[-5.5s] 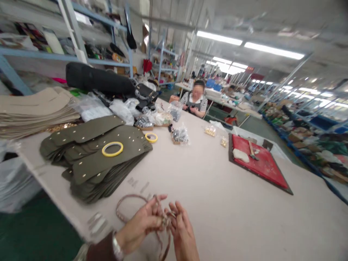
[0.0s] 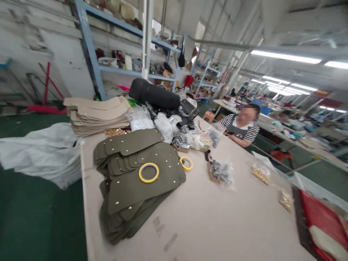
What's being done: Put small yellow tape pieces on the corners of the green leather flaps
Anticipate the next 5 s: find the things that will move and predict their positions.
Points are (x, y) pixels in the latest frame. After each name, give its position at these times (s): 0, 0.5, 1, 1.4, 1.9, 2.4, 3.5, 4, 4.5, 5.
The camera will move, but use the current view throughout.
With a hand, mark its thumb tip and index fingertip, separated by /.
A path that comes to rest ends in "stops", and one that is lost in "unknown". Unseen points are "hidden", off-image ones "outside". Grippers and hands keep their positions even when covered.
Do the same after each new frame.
yellow tape roll: (148, 173) (148, 173) (147, 174) (148, 178) (150, 161) (137, 145) stops
stack of green leather flaps: (142, 192) (142, 192) (142, 192) (142, 192) (142, 192) (142, 192) (145, 187) (146, 190) (158, 203) (152, 204)

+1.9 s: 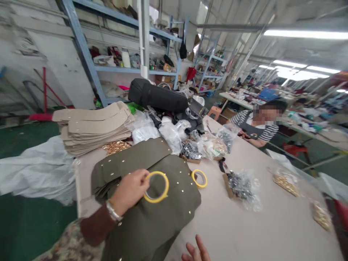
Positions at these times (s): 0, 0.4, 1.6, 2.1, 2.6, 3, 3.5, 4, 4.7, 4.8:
yellow tape roll: (156, 187) (139, 166) stops
stack of green leather flaps: (155, 214) (155, 214) (153, 223) (155, 228) (171, 246) (164, 252) outside outside outside outside
left hand: (139, 184)/(142, 184) (130, 169)/(127, 167) (140, 236)/(138, 215) (141, 244)/(138, 215) (148, 255)/(144, 228) (170, 233)/(168, 208) (182, 259)/(182, 241) outside/(254, 258) outside/(253, 251) outside/(256, 257)

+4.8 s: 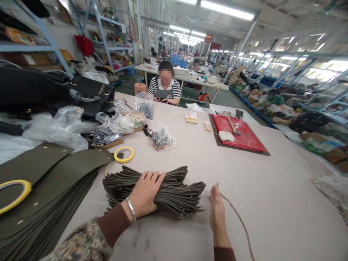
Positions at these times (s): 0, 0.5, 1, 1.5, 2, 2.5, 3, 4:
stack of green leather flaps: (158, 191) (152, 198) (148, 199) (144, 193) (159, 164) (161, 163) (159, 159) (158, 157)
left hand: (158, 204)/(166, 173) (157, 206)/(166, 175) (156, 207)/(166, 176) (150, 208)/(153, 176) (152, 168)/(158, 153) (154, 166)/(160, 155) (156, 164)/(163, 140) (161, 168)/(160, 157)
right hand: (218, 193)/(216, 186) (197, 189)/(193, 182) (212, 192)/(215, 183) (162, 203)/(156, 176) (167, 169)/(165, 152) (170, 166)/(166, 156) (167, 163)/(164, 141) (164, 168)/(163, 153)

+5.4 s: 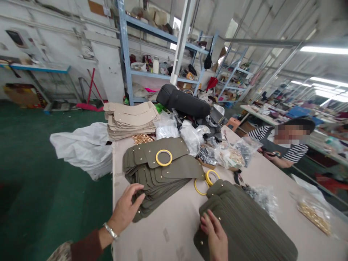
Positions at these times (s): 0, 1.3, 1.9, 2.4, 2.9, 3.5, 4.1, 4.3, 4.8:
stack of green leather flaps: (163, 181) (161, 183) (160, 183) (161, 197) (164, 232) outside outside outside outside
left hand: (143, 194)/(143, 189) (144, 176)/(132, 175) (145, 182)/(133, 176) (137, 184)/(136, 186) (157, 239)/(174, 216) outside outside outside outside
right hand: (206, 217)/(206, 213) (184, 178)/(189, 184) (170, 174)/(175, 174) (176, 189)/(177, 189) (181, 248)/(185, 219) outside outside outside outside

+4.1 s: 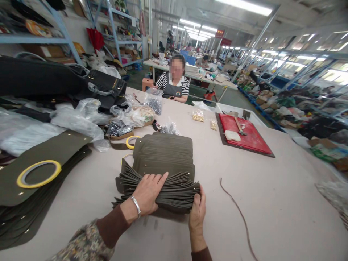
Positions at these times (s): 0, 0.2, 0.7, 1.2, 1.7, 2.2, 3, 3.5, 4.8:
stack of green leather flaps: (160, 193) (159, 191) (156, 199) (157, 202) (159, 205) stops
left hand: (154, 203)/(167, 174) (153, 203)/(167, 174) (153, 211)/(168, 180) (157, 213)/(166, 179) (157, 213)/(166, 181) (158, 213)/(166, 180) (157, 211)/(164, 183) stops
right hand: (198, 194)/(200, 185) (192, 194)/(195, 185) (181, 192)/(180, 177) (177, 188)/(175, 191) (181, 191)/(173, 184) (181, 187)/(178, 192) (189, 183)/(188, 187) (188, 190)/(180, 187) (188, 192)/(177, 188)

